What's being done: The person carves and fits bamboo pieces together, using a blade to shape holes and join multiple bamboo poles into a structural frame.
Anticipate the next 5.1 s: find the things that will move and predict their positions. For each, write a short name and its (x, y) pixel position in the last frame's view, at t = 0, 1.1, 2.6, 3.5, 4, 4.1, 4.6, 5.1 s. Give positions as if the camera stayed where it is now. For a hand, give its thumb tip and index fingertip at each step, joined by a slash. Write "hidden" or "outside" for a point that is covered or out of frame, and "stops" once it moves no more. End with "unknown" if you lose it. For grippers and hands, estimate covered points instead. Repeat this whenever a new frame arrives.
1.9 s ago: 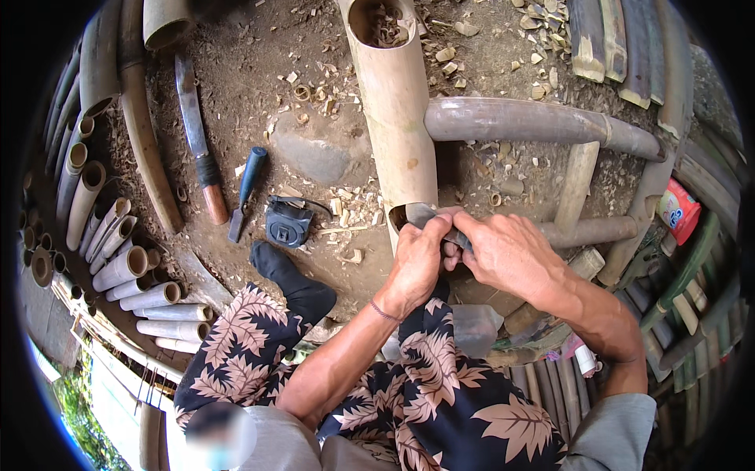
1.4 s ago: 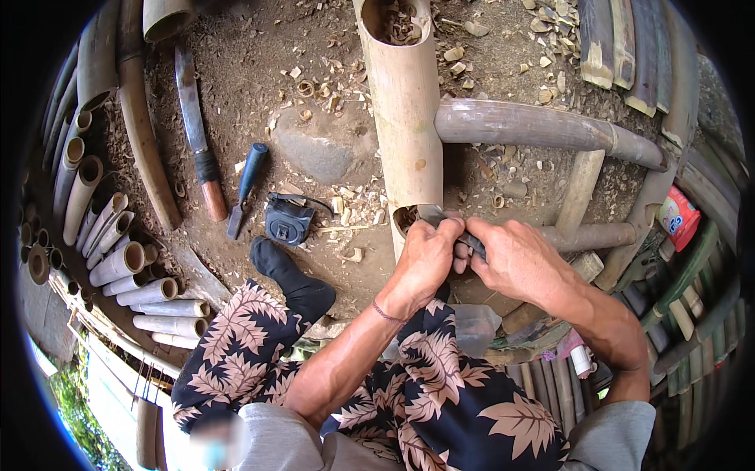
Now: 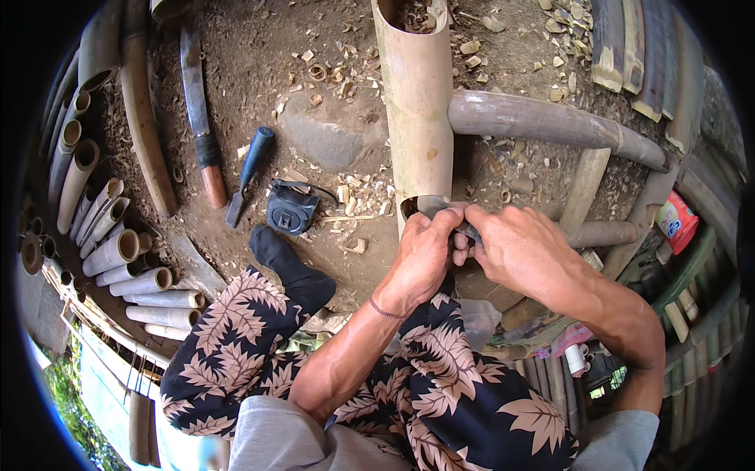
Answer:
curved carving knife with dark wooden handle: (467, 227) (468, 269) (472, 229) (495, 197) (460, 252) (463, 263) (371, 234) (380, 251)
left hand: (459, 207)/(474, 219) (451, 248)/(470, 261) (455, 210)/(468, 241) (412, 203)/(438, 202) (469, 318)/(456, 267) (455, 329)/(445, 279) (332, 260)/(325, 233) (424, 200)/(420, 190)
right hand: (485, 240)/(483, 226) (488, 285)/(477, 261) (480, 234)/(481, 219) (447, 237)/(450, 223) (452, 256)/(467, 252) (456, 264)/(449, 266) (384, 213)/(356, 230) (450, 192)/(431, 190)

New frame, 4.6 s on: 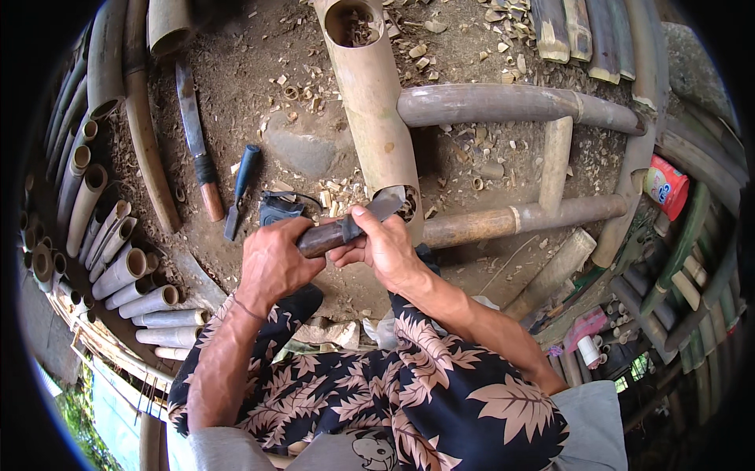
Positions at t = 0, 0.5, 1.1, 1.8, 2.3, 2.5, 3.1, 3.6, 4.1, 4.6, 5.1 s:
curved carving knife with dark wooden handle: (349, 228) (361, 245) (373, 263) (366, 260) (390, 270) (384, 269) (440, 255) (469, 225) (443, 244) (399, 254) (439, 252)
left hand: (316, 255)/(309, 231) (385, 184)/(382, 178) (338, 287)/(338, 271) (321, 282)/(326, 260) (348, 303)/(354, 271) (349, 303)/(353, 276) (434, 308)/(418, 265) (444, 214)/(471, 229) (436, 232)/(449, 249) (397, 236)/(393, 268) (422, 320)/(396, 265)
right hand: (357, 206)/(335, 226) (420, 184)/(399, 182) (375, 251)/(366, 258) (378, 243)/(358, 247) (398, 256)/(386, 256) (387, 251)/(377, 257) (422, 257)/(422, 258) (479, 240)/(467, 220) (456, 257)/(455, 240) (394, 269)/(404, 258) (440, 249)/(421, 247)

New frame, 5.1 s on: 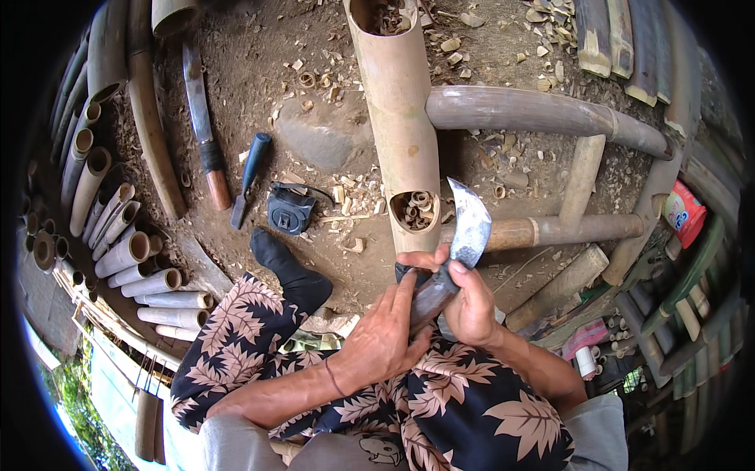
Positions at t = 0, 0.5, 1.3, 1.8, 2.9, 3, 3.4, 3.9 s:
curved carving knife with dark wooden handle: (455, 266) (371, 265) (476, 276) (482, 230) (520, 271) (532, 278) (503, 285) (506, 223)
left hand: (431, 333)/(410, 275) (331, 287)/(335, 265) (475, 336)/(474, 286) (457, 224)/(479, 246) (472, 321)/(456, 265) (498, 330)/(485, 276) (504, 323)/(484, 278) (439, 234)/(395, 200)
right hand: (456, 264)/(437, 260) (391, 257)/(367, 255) (452, 296)/(456, 259) (498, 245)/(492, 228) (519, 271)/(504, 260) (547, 265)/(525, 248) (490, 285)/(490, 262) (481, 231)/(492, 205)

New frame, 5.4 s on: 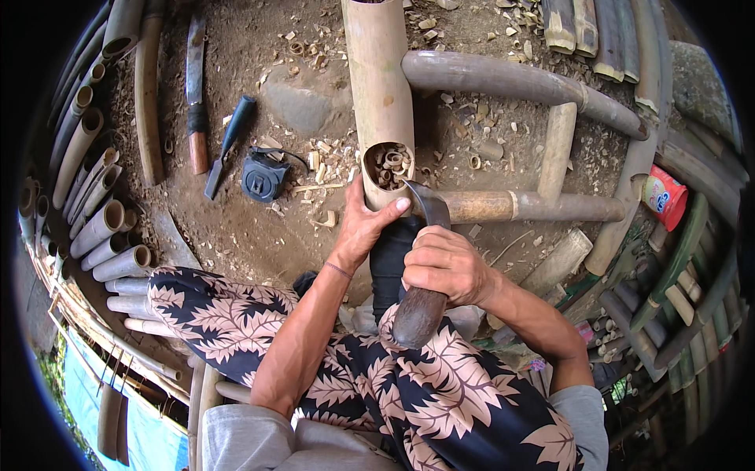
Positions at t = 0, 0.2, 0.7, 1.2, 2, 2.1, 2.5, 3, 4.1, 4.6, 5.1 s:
curved carving knife with dark wooden handle: (431, 253) (425, 260) (437, 234) (434, 240) (411, 223) (412, 222) (440, 137) (411, 113) (510, 257) stops
long brown bamboo pole: (648, 54) (648, 54) (648, 54) (648, 54) (648, 54) (648, 54) (648, 54) (648, 54) hidden hidden (686, 149)
left hand: (406, 202)/(378, 171) (411, 202)/(379, 172) (418, 193)/(381, 179) (396, 202)/(378, 177) (401, 190)/(376, 183) (401, 187)/(375, 181) (405, 170)/(377, 177) (399, 179)/(372, 182) (403, 69)/(343, 57) (404, 65)/(339, 53) (602, 179)/(585, 189)
right hand: (415, 297)/(410, 278) (411, 298)/(405, 283) (423, 276)/(417, 268) (424, 288)/(415, 274) (408, 265)/(401, 260) (407, 262)/(399, 257) (437, 115)/(449, 107) (377, 103)/(386, 99) (639, 94)/(669, 107) (635, 118)/(619, 110) (437, 399)/(470, 366)

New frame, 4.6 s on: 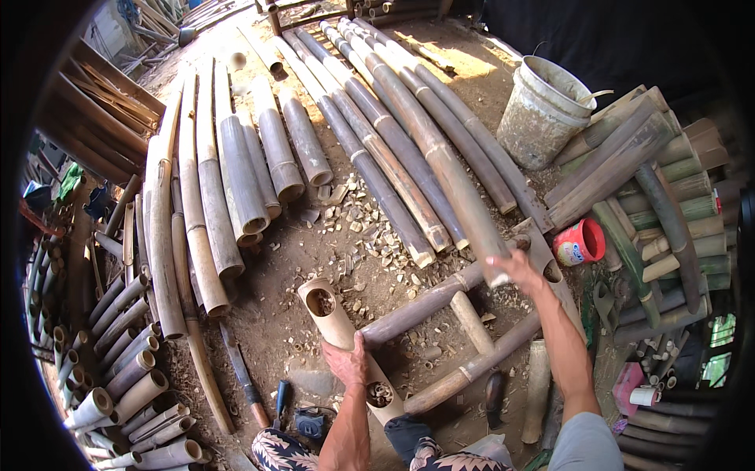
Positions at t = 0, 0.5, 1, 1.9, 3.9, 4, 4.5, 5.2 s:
long brown bamboo pole: (434, 153) (483, 290) (465, 349) outside (491, 378) (459, 348) (333, 467) (336, 445)
left hand: (359, 334)/(323, 339) (486, 323)/(495, 329) (516, 455)/(471, 324) outside (416, 456)/(410, 391) (407, 454)/(400, 394) outside/(344, 420) outside/(329, 422)
right hand: (489, 262)/(490, 254) outside (460, 453)/(446, 429) (466, 452)/(448, 389) unknown

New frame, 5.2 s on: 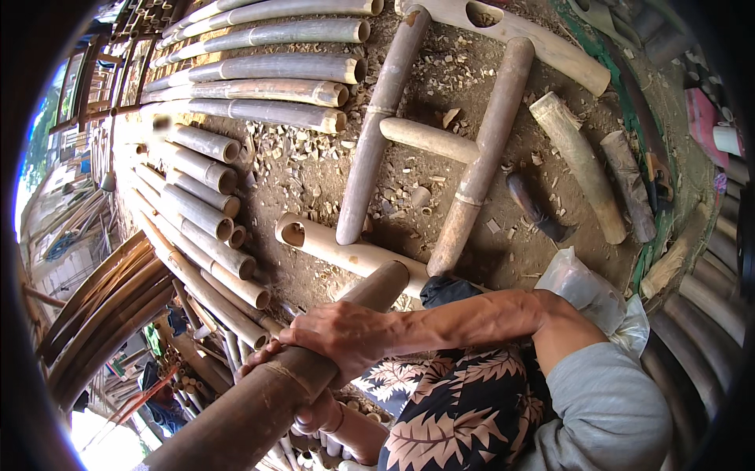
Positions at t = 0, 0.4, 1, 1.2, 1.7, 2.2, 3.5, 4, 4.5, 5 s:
curved carving knife with dark wooden handle: (537, 210) (537, 210) (537, 210) (537, 210) (537, 210) (537, 210) outside (405, 209) (426, 264) (415, 291)
long brown bamboo pole: (289, 377) (250, 383) (316, 155) (320, 127) (324, 23) stops
left hand: (313, 418)/(244, 367) (229, 455)/(185, 393) (413, 217)/(417, 204) (386, 174)/(396, 168) (395, 280)/(387, 276) (433, 271)/(428, 268) (432, 280)/(433, 278) (439, 302)/(441, 288) (424, 264)/(441, 243) (410, 278)/(428, 263)
right hand: (330, 384)/(287, 337) (294, 412)/(220, 370) (545, 333)/(565, 282) (521, 308)/(535, 256) (423, 123)/(429, 83) (537, 254)/(546, 224) outside (438, 215)/(427, 197) (440, 263)/(431, 250) (432, 291)/(421, 276)

